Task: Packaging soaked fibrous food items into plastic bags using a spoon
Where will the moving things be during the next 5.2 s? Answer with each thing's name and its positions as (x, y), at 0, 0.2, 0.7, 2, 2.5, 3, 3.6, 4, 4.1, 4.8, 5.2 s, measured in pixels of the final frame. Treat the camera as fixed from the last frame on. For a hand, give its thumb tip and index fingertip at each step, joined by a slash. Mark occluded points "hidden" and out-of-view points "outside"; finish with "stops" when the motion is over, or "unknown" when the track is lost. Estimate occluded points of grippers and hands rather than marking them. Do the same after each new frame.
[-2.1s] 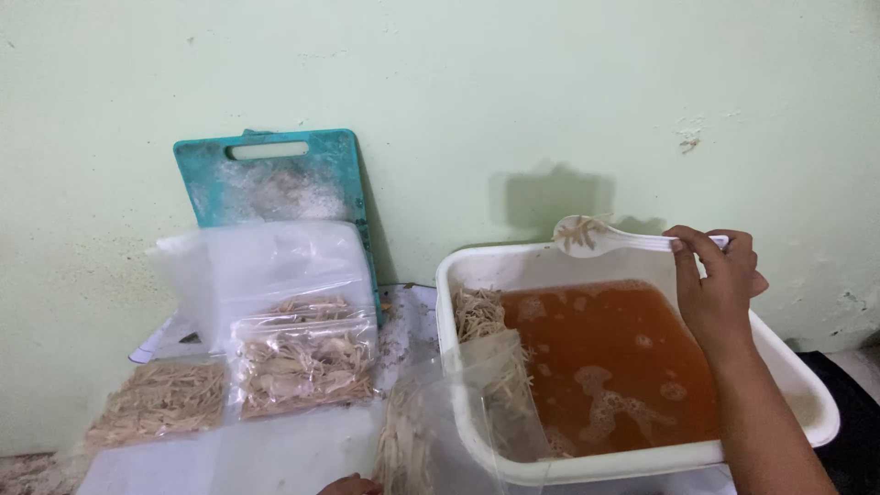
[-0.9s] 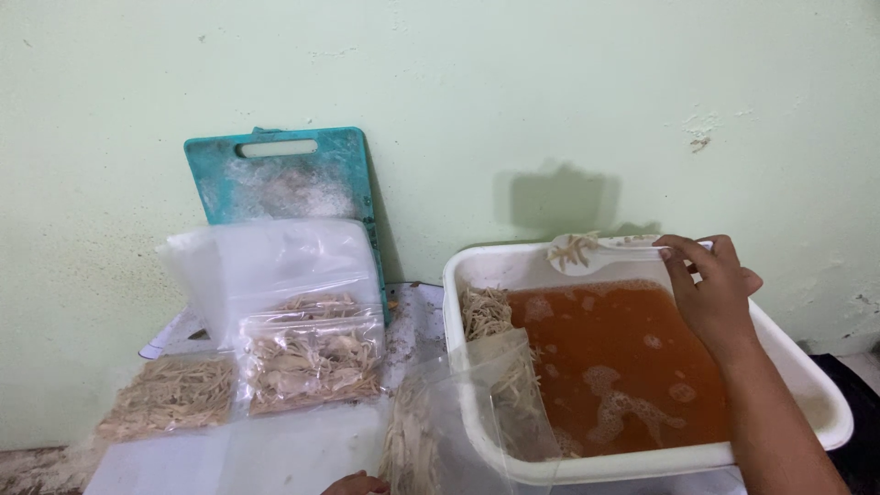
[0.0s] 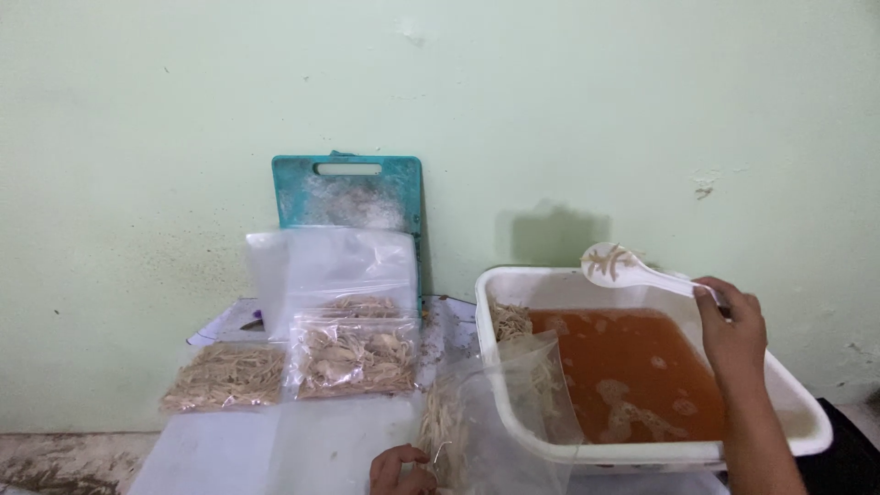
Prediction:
white plastic spoon: (646, 276) (643, 313) (651, 415) (486, 413) (504, 409) (528, 409) (554, 394) (604, 404) (597, 406) (490, 405) (501, 394)
left hand: (438, 487)/(432, 490) outside/(433, 492) outside outside stops
right hand: (701, 295)/(697, 288) (706, 338)/(699, 331) (747, 445)/(738, 435) (533, 401)/(532, 408) (566, 426)/(573, 424) (596, 432)/(589, 407) (629, 428)/(605, 377) (689, 417)/(662, 402) (680, 419)/(655, 402) (558, 410)/(536, 400) (564, 409)/(551, 386)

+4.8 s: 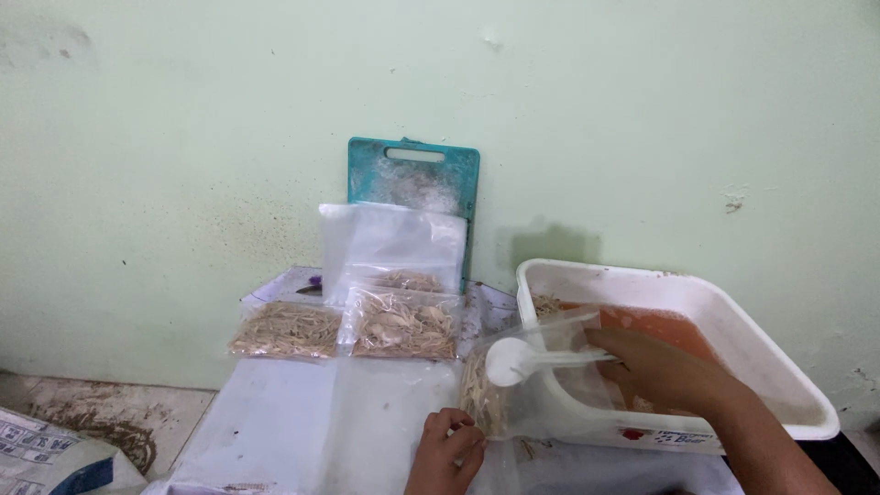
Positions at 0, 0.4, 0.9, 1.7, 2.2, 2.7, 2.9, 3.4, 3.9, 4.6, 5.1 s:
white plastic spoon: (545, 360) (552, 353) (571, 352) (555, 354) (563, 371) (571, 364) (550, 372) (564, 353) (554, 348) (543, 362) (566, 357)
right hand: (608, 366)/(585, 359) (611, 367)/(597, 350) (627, 359)/(607, 349) (606, 352)/(586, 348) (606, 344)/(596, 355) (628, 358)/(599, 350) (605, 357)/(579, 356) (610, 349)/(594, 350) (605, 350)/(589, 344) (592, 355)/(576, 352) (595, 318)/(596, 328)

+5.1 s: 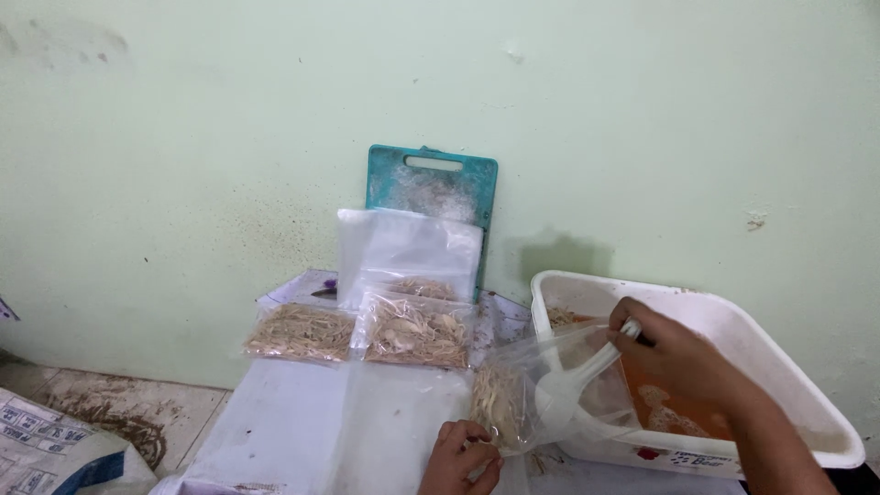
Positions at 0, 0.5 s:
white plastic spoon: (583, 374) (557, 385)
right hand: (614, 336)/(615, 346) (599, 350)/(600, 363)

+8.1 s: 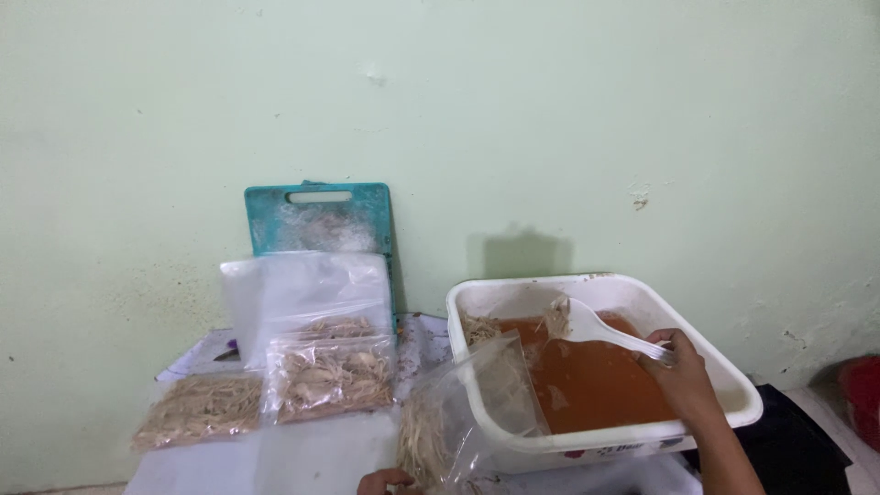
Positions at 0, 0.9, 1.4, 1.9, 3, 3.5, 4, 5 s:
white plastic spoon: (609, 333) (633, 333) (633, 331) (634, 335) (635, 331) (637, 331) (633, 331) (627, 336)
clear plastic bag with fibrous food: (465, 412) (470, 415) (468, 416) (468, 418) (474, 416) (481, 416) (467, 417) (481, 423)
left hand: (419, 492)/(409, 486) outside outside outside (438, 477)/(438, 450) (481, 484)/(476, 475) outside (501, 445)/(540, 424)
right hand: (637, 357)/(648, 346) (660, 365)/(676, 352) (657, 364)/(674, 351) (658, 366)/(677, 354) (662, 363)/(677, 349) stops

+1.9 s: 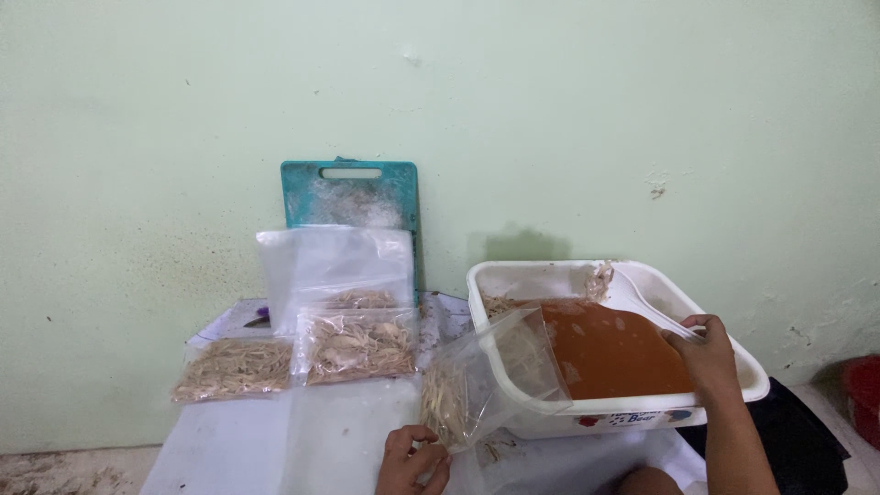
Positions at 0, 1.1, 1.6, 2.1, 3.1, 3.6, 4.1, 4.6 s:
white plastic spoon: (646, 308) (647, 304) (649, 305) (645, 305) (639, 309) (640, 308) (659, 279) (610, 319)
clear plastic bag with fibrous food: (490, 378) (496, 371) (503, 368) (489, 371) (508, 367) (514, 372) (502, 381) (496, 381)
left hand: (447, 463)/(445, 456) (467, 421)/(465, 401) (507, 426)/(502, 419) (491, 445)/(487, 438) (529, 387)/(565, 370) (524, 370)/(529, 373) (502, 352)/(509, 355) (497, 352)/(502, 355)
right hand: (667, 336)/(686, 326) (672, 333)/(686, 321) (671, 332)/(684, 321) (671, 333)/(684, 320) (669, 335)/(680, 321) (667, 331)/(682, 321) (697, 308)/(713, 290) (652, 328)/(655, 316)

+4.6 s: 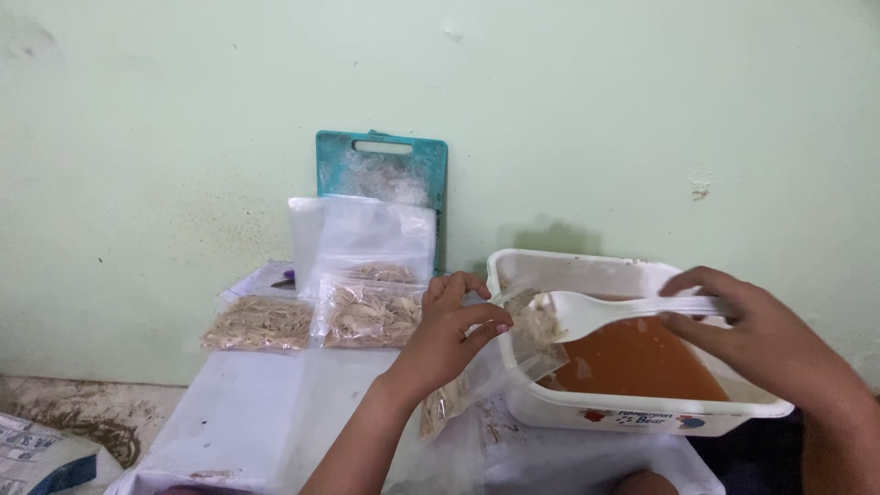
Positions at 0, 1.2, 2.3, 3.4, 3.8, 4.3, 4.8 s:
white plastic spoon: (622, 309) (495, 336) (521, 342) (511, 313) (527, 311) (503, 319) (504, 343)
clear plastic bag with fibrous food: (498, 357) (469, 339) (491, 348) stops
left hand: (501, 329)/(506, 332) (472, 284)/(476, 281) (505, 315)/(502, 272) (418, 405)/(421, 393) stops
right hand: (664, 322)/(669, 311) (551, 330)/(523, 321) (567, 316)/(547, 306) (567, 310)/(552, 307) (591, 310)/(574, 304) (549, 305)/(529, 299) (556, 313)/(551, 303)

